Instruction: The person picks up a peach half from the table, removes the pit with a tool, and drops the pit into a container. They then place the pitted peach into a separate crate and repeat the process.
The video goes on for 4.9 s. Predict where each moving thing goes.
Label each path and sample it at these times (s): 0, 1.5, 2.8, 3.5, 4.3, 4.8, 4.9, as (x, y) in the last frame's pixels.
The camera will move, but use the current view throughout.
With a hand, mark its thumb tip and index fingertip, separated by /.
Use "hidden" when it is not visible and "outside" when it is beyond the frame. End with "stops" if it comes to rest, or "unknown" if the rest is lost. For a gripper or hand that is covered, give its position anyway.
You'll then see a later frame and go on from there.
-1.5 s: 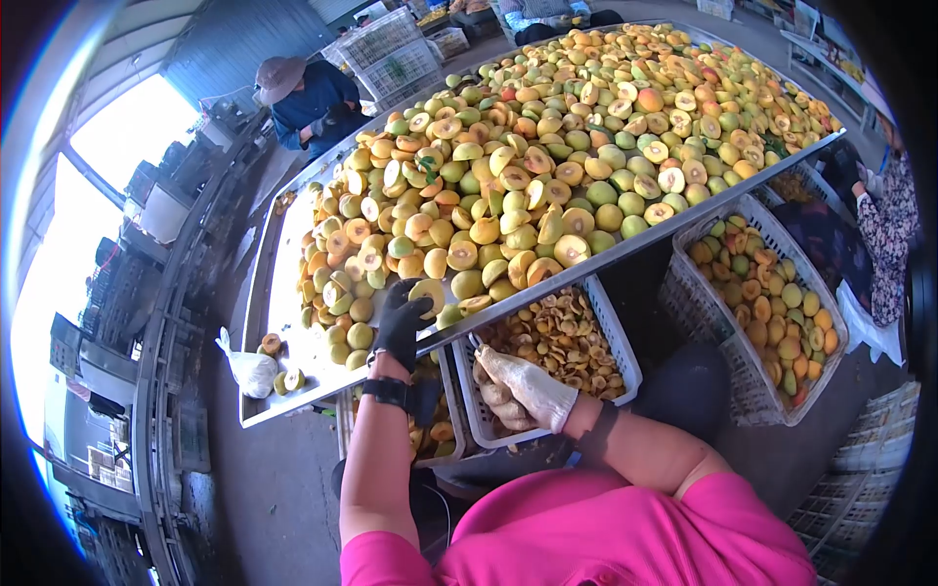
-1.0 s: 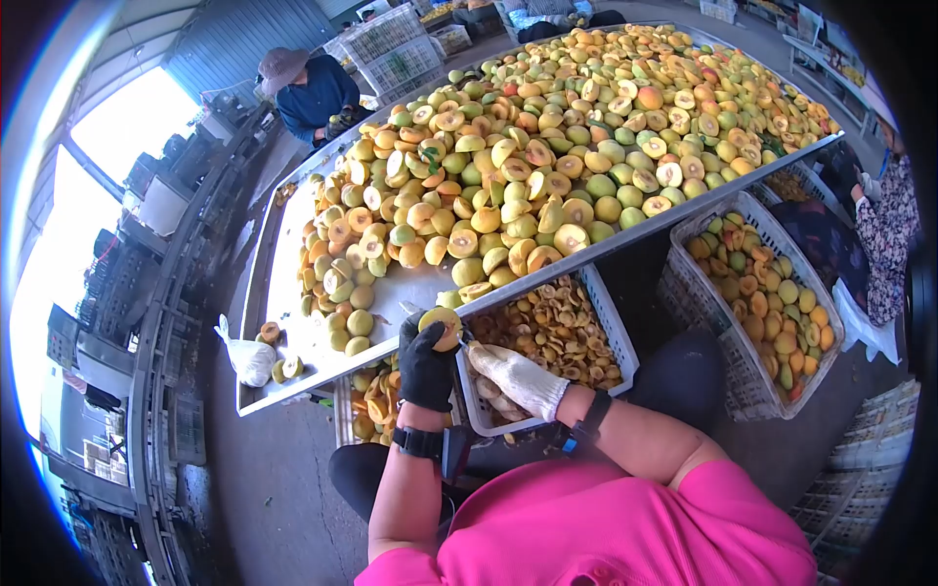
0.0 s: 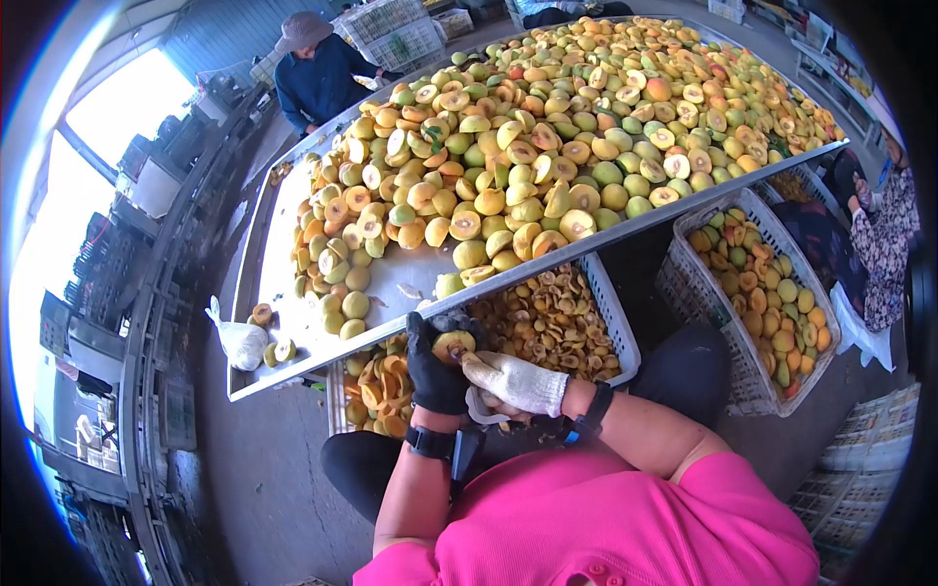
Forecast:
metal pitting tool: (466, 356) (451, 395) (454, 351) (459, 328) (464, 346) (468, 360) (462, 366)
yellow peach half: (453, 346) (443, 374) hidden hidden hidden hidden hidden
yellow-orange peach half: hidden hidden (400, 301) (400, 287) (449, 339) (452, 349) (450, 352)
left hand: (415, 317)/(443, 315) (409, 341)/(430, 358) (359, 306)/(353, 311) (394, 288)/(395, 270) (427, 320)/(450, 313) (418, 319)/(457, 330) (419, 317)/(457, 337)
right hand: (467, 367)/(470, 390) (461, 383)/(468, 414) (463, 352)/(466, 379) (465, 336)/(465, 361) (465, 363)/(468, 358) (470, 373)/(489, 401) (469, 373)/(491, 399)

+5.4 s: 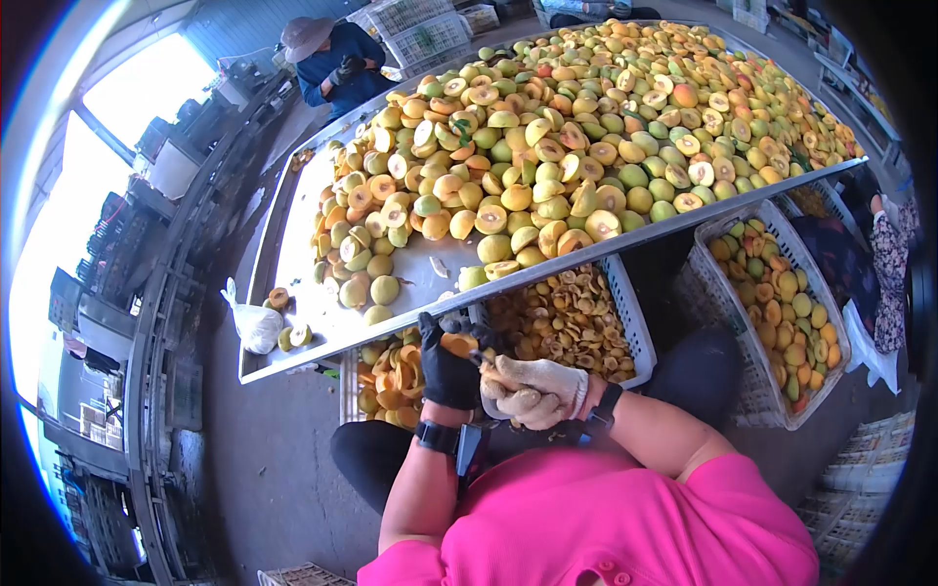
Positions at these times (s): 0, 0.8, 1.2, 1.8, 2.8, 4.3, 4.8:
metal pitting tool: (490, 366) (480, 335) (484, 328) (491, 344) (487, 360) (481, 378) (507, 340)
yellow peach half: (384, 289) (389, 277) (447, 308) (476, 333) (476, 354) (484, 362) hidden
left hand: (425, 311)/(453, 315) (396, 280)/(381, 268) (458, 317)/(449, 293) (476, 324)/(475, 308) (475, 362)/(470, 323) (477, 332)/(500, 353) (373, 339)/(377, 333)
right hand: (505, 353)/(503, 390) (490, 333)/(487, 365) (485, 338)/(481, 343) (488, 355)/(503, 352) (482, 374)/(494, 361) (486, 379)/(498, 410) (518, 332)/(510, 360)

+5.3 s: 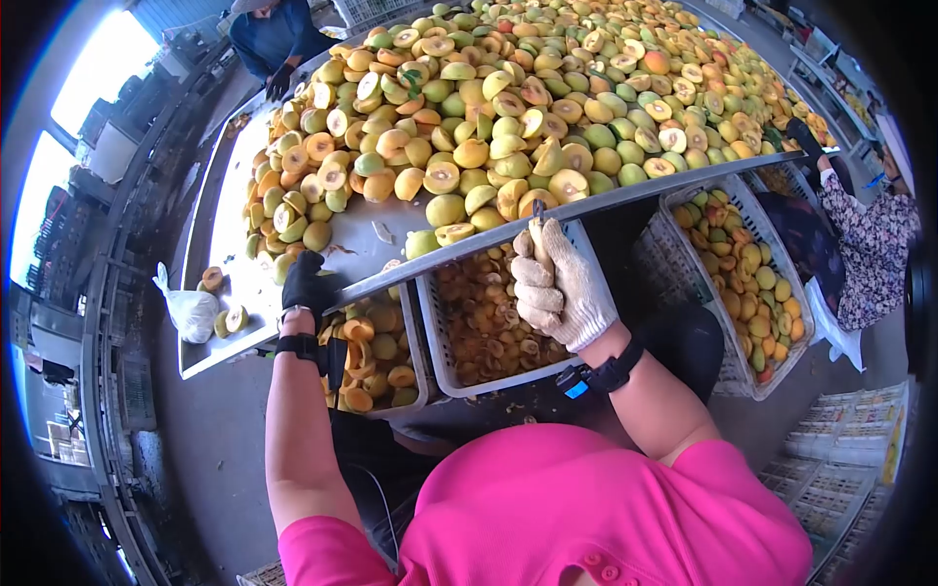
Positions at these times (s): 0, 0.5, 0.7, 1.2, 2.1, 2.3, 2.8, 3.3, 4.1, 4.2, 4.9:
metal pitting tool: (538, 227) (448, 312) (448, 321) (447, 330) (445, 345) (444, 323) (449, 339) (439, 356) (464, 314) (457, 317) (432, 311)
yellow-green peach half: (360, 289) (404, 292) (426, 303) (428, 314) (433, 333) (428, 310) (433, 319) (433, 339) hidden hidden hidden
golden peach half: (286, 267) (286, 267) (286, 267) (286, 267) (286, 267) (286, 267) (286, 267) (286, 267) (286, 267) (286, 267) (333, 258)
left hand: (338, 276)/(319, 260) (427, 298)/(401, 269) (421, 298)/(426, 278) (421, 301)/(412, 274) (437, 319)/(424, 292) (437, 306)/(425, 283) (401, 291)/(438, 299) (398, 297)/(445, 320) (305, 311)/(311, 300) (289, 287)/(271, 279) (349, 271)/(337, 253)
right hand: (555, 220)/(532, 248) (449, 328)/(452, 328) (450, 337)/(457, 331) (448, 348)/(461, 336) (441, 357)/(447, 347) (441, 331)/(443, 340) (445, 343)/(468, 378) (447, 355)/(463, 389) (475, 305)/(461, 334) (465, 308)/(457, 338) (439, 323)/(436, 344)

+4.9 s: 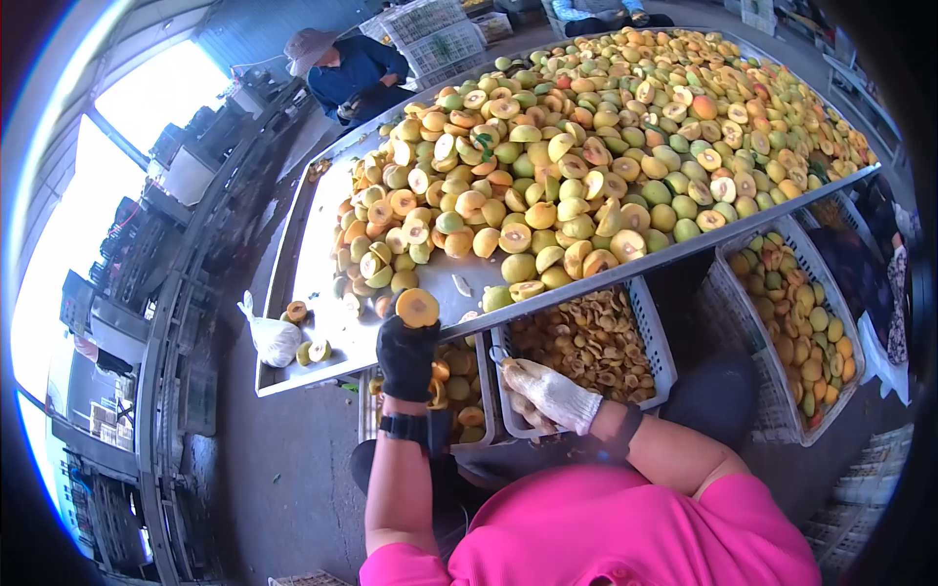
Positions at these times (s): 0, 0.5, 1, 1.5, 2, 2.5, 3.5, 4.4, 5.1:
metal pitting tool: (503, 359) (523, 347) (520, 351) (518, 354) (516, 358) (513, 358) (516, 355) (512, 374) (515, 384)
golden peach half: (418, 308) (507, 338) (508, 344) (502, 348) (503, 351) (499, 351) (503, 349) (500, 362) (506, 369)
left hand: (432, 320)/(421, 303) (517, 337)/(505, 313) (504, 342)/(507, 318) (466, 331)/(498, 321) (475, 333)/(506, 328) (465, 332)/(493, 326) (470, 332)/(498, 322) (477, 336)/(498, 335) (475, 335)/(513, 350)
right hand: (508, 370)/(504, 387) (522, 358)/(526, 361) (522, 358)/(517, 364) (522, 366)/(514, 372) (518, 365)/(508, 381) (514, 366)/(509, 380) (519, 362)/(511, 376) (512, 375)/(518, 407) (515, 385)/(534, 419)

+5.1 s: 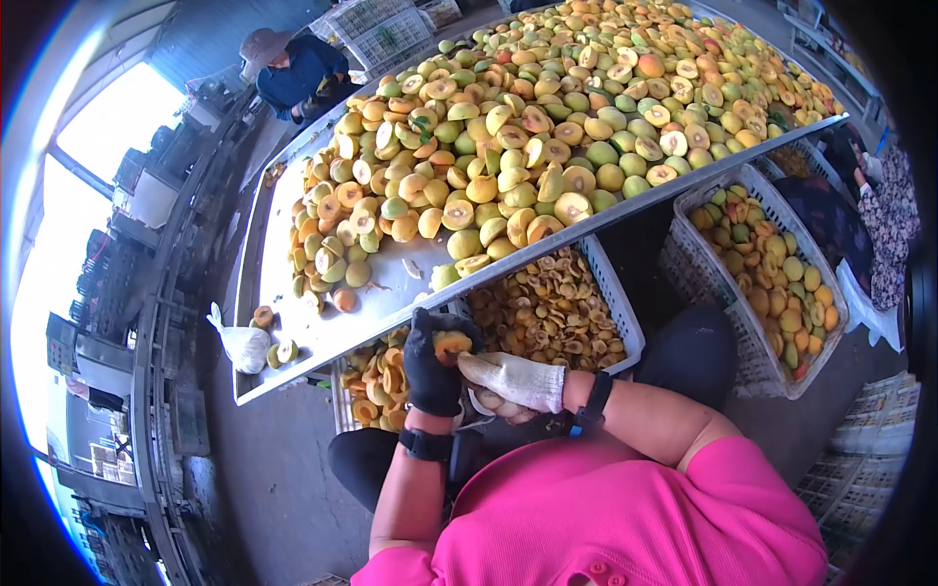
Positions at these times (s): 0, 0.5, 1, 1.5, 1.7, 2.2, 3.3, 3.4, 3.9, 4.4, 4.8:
metal pitting tool: (462, 359) (464, 364) (461, 375) (455, 379) (461, 386) (432, 415) (412, 425) (422, 424) (431, 417) (440, 398) (430, 394)
golden peach half: (451, 346) (457, 345) (466, 359) (459, 363) (470, 367) (443, 398) (406, 411) (424, 410) (437, 402) (442, 380) (426, 376)
left hand: (417, 314)/(457, 325) (427, 321)/(462, 330) (460, 331)/(477, 349) (452, 333)/(472, 351) (457, 338)/(476, 353) (435, 373)/(450, 385) (383, 383)/(413, 397) (401, 383)/(429, 398) (413, 370)/(443, 388) (421, 360)/(451, 363) (388, 345)/(413, 351)
right hand: (461, 360)/(486, 393) (461, 364)/(483, 401) (465, 373)/(483, 403) (462, 378)/(481, 407) (460, 386)/(487, 413) (427, 417)/(452, 438) (414, 424)/(437, 449) (420, 425)/(446, 447) (429, 418)/(458, 441) (439, 400)/(472, 421) (439, 394)/(466, 426)

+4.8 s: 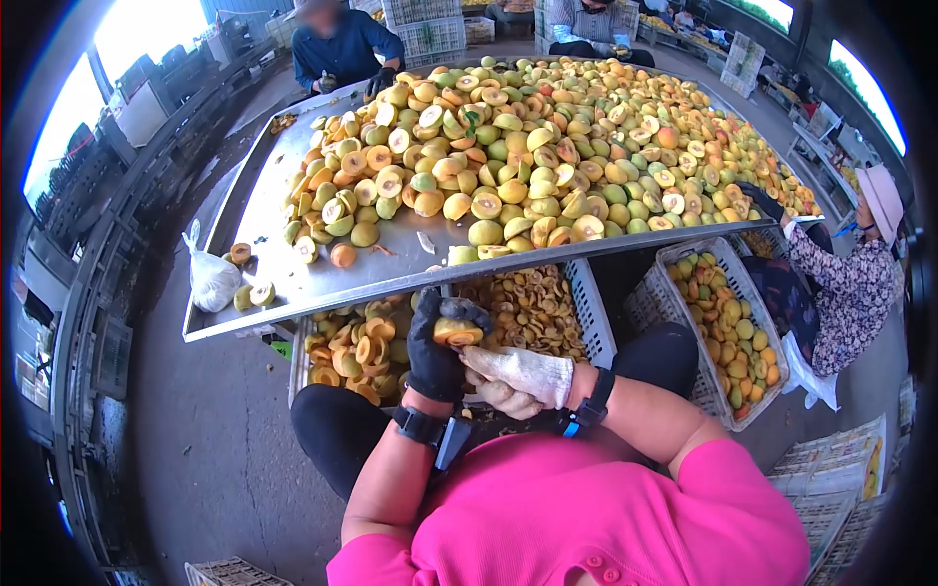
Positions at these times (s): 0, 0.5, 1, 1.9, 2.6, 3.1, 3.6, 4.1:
metal pitting tool: (460, 349) (464, 363) (470, 357) (517, 245) (515, 241) (503, 248) (485, 277) (491, 281)
orange peach half: hidden hidden hidden hidden (355, 159) (385, 191) (455, 251) (480, 275)
left hand: (425, 293)/(450, 303) (428, 303)/(446, 319) (430, 302)/(448, 311) (314, 268)/(298, 254) (357, 162)/(333, 147) (386, 192)/(378, 184) (456, 246)/(454, 231) (494, 273)/(487, 253)
right hand: (470, 350)/(490, 386) (478, 356)/(482, 390) (495, 349)/(489, 389) (528, 247)/(514, 276) (521, 252)/(516, 273) (508, 259)/(503, 282) (491, 291)/(484, 293) (491, 301)/(491, 297)

